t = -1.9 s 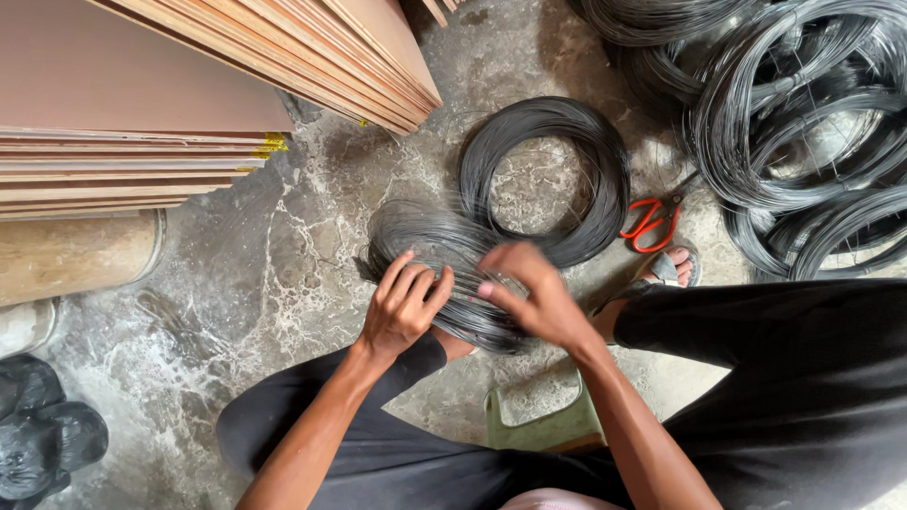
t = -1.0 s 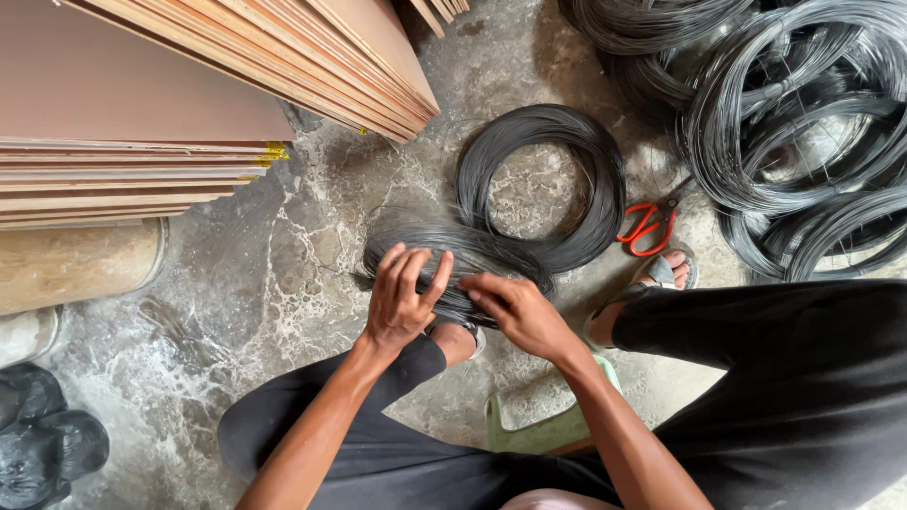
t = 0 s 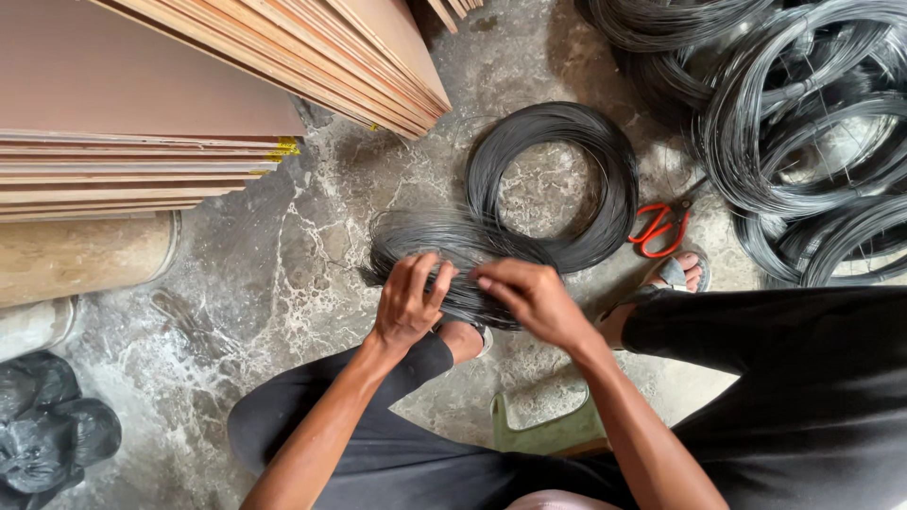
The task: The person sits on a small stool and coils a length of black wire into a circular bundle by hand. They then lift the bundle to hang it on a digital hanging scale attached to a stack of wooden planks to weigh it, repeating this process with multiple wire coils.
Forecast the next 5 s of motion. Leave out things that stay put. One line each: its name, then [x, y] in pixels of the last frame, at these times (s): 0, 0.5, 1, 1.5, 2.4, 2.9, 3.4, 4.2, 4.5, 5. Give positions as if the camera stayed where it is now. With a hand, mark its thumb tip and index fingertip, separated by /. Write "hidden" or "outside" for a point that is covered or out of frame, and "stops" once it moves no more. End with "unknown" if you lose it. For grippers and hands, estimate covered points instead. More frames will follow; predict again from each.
right hand: [480, 284]/[467, 277] [547, 223]/[606, 173] [546, 202]/[537, 198] [470, 309]/[461, 302] [513, 255]/[505, 251] [477, 304]/[481, 305] [522, 219]/[538, 195] [498, 297]/[482, 295] [553, 208]/[608, 162] [570, 199]/[555, 187]

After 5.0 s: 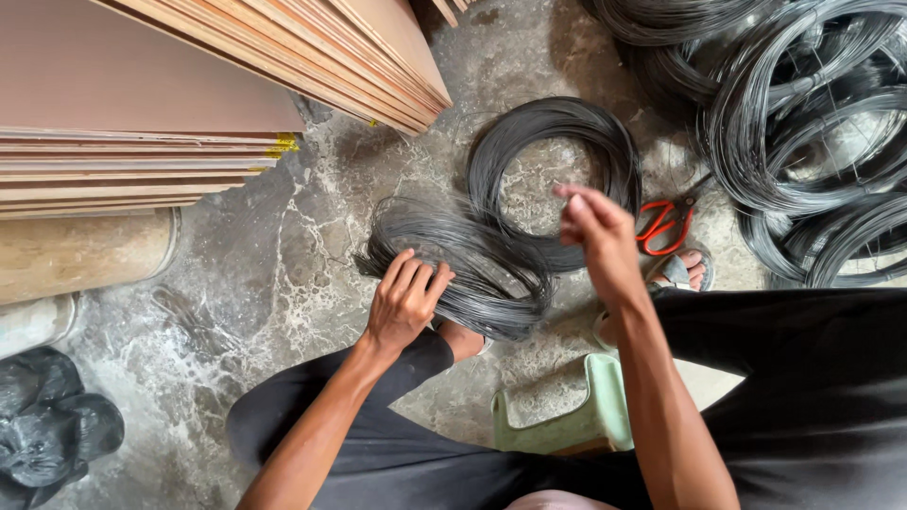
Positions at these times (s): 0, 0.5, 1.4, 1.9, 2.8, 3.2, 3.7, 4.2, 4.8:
left hand: [451, 273]/[442, 265] [447, 268]/[428, 270] [450, 270]/[453, 260] [456, 262]/[447, 254] [462, 270]/[461, 258] [456, 274]/[458, 269] [450, 278]/[457, 273] [447, 283]/[457, 279] [456, 274]/[448, 266]
right hand: [573, 198]/[558, 185] [480, 291]/[465, 286] [527, 246]/[518, 244] [490, 294]/[489, 296] [500, 271]/[487, 264] [547, 222]/[576, 194] [523, 191]/[581, 139] [544, 181]/[538, 179] [498, 292]/[518, 314]

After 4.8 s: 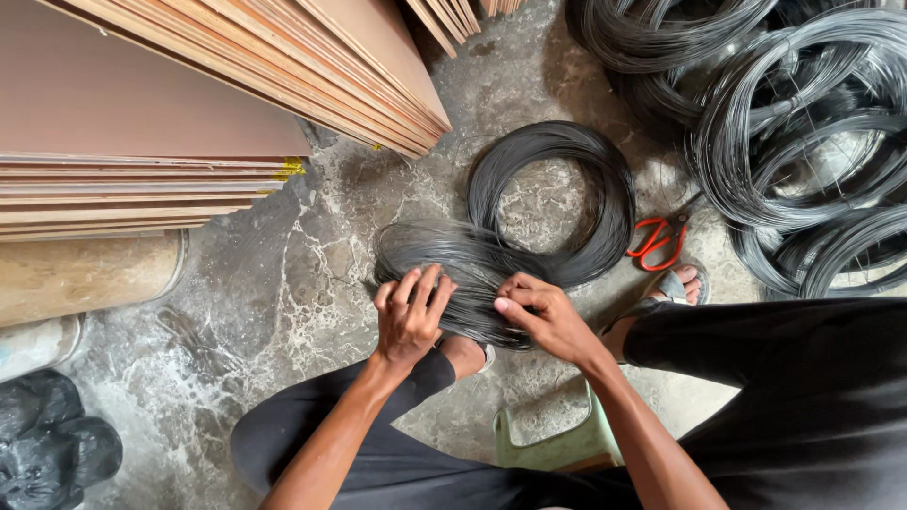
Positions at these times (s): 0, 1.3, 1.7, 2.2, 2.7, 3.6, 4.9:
loosely wound black wire bundle: [463, 283] [468, 278] [473, 286] [466, 292] [464, 281] [462, 288] [467, 302]
left hand: [456, 287]/[448, 279] [456, 279]/[465, 261] [457, 291]/[464, 287] [448, 291]/[457, 282] [466, 289]/[453, 282] [442, 305]/[457, 298] [452, 304]/[456, 301]
right hand: [496, 304]/[516, 325] [494, 305]/[489, 307] [506, 244]/[524, 201] [533, 234]/[518, 224] [495, 313]/[475, 305] [568, 193]/[579, 192] [477, 317]/[476, 323]

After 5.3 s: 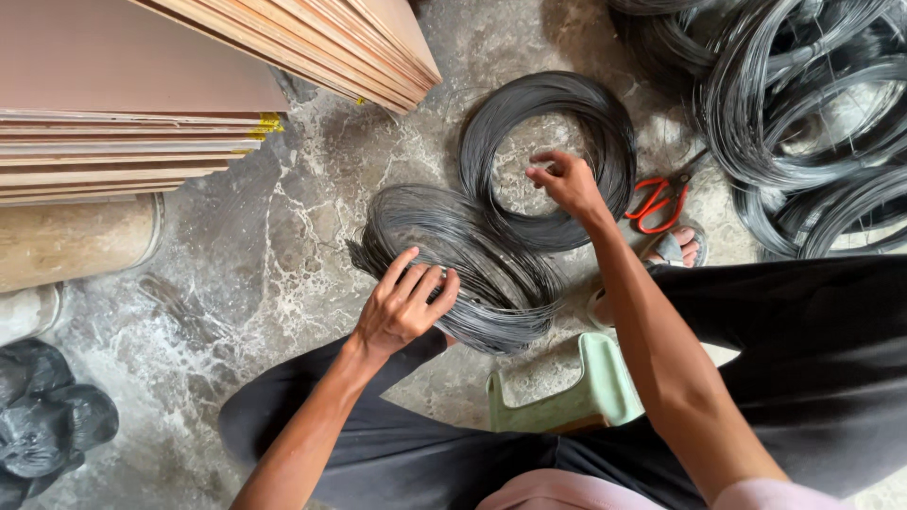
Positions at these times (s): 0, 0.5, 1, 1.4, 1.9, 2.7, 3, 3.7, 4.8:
left hand: [446, 278]/[453, 275] [437, 266]/[447, 259] [447, 276]/[457, 273] [442, 267]/[453, 260] [442, 261]/[449, 254] [447, 284]/[457, 274] [450, 281]/[456, 271] [455, 284]/[462, 281] [463, 281]/[450, 282]
right hand: [526, 173]/[528, 161] [485, 278]/[475, 270] [532, 192]/[587, 130] [564, 170]/[553, 164] [484, 282]/[479, 283] [526, 184]/[511, 177] [498, 277]/[485, 274] [495, 187]/[504, 169] [539, 224]/[541, 217]

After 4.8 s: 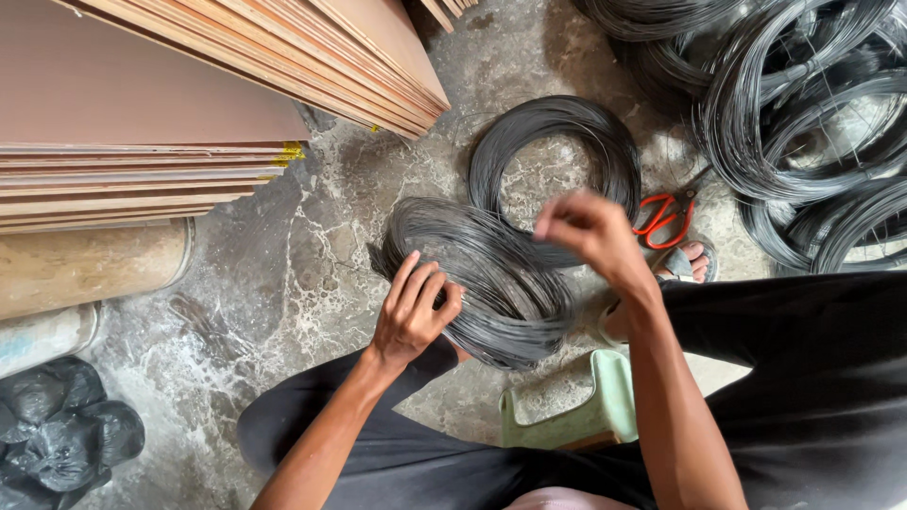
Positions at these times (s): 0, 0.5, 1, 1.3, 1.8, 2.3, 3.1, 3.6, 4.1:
loosely wound black wire bundle: [475, 282] [468, 273] [459, 268] [465, 278] [452, 274] [470, 291] [461, 267] [473, 285] [467, 269]
left hand: [463, 286]/[451, 287] [461, 279]/[456, 273] [444, 272]/[449, 262] [447, 279]/[454, 274] [432, 281]/[450, 267] [447, 287]/[451, 285] [449, 270]/[446, 259] [451, 286]/[454, 278] [456, 267]/[457, 249]
right hand: [535, 232]/[537, 225] [488, 226]/[476, 219] [471, 295]/[455, 287] [508, 204]/[527, 154] [477, 290]/[469, 295] [510, 219]/[533, 165] [506, 297]/[482, 293] [508, 218]/[510, 196] [488, 283]/[473, 281]

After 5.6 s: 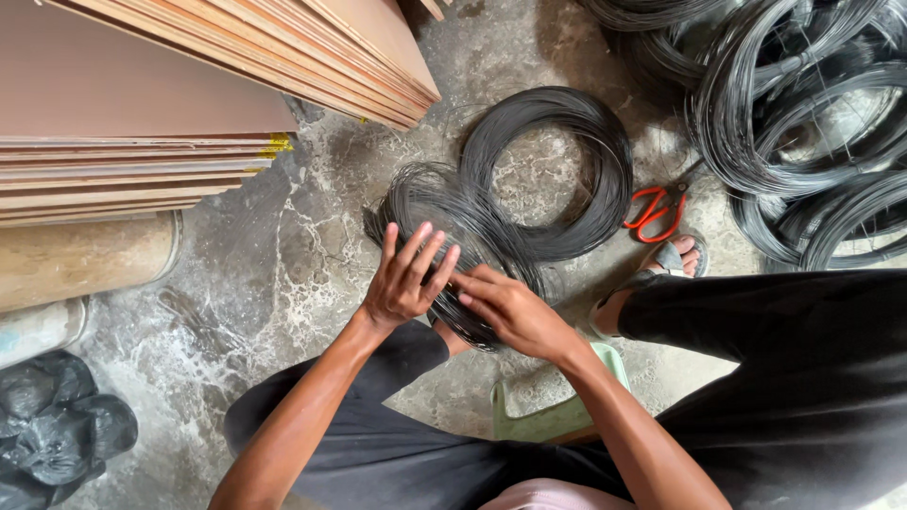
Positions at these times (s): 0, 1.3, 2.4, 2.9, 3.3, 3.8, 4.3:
loosely wound black wire bundle: [459, 255] [455, 256] [449, 259] [463, 273] [442, 263] [442, 279] [431, 315]
left hand: [448, 267]/[456, 249] [432, 264]/[439, 257] [437, 256]/[446, 253] [443, 270]/[451, 267] [439, 254]/[450, 240] [439, 267]/[446, 249] [391, 261]/[405, 241]
right hand: [462, 301]/[443, 282] [469, 292]/[449, 278] [465, 292]/[455, 292] [508, 171]/[512, 149] [472, 285]/[459, 284] [476, 318]/[478, 279] [446, 314]/[448, 268]

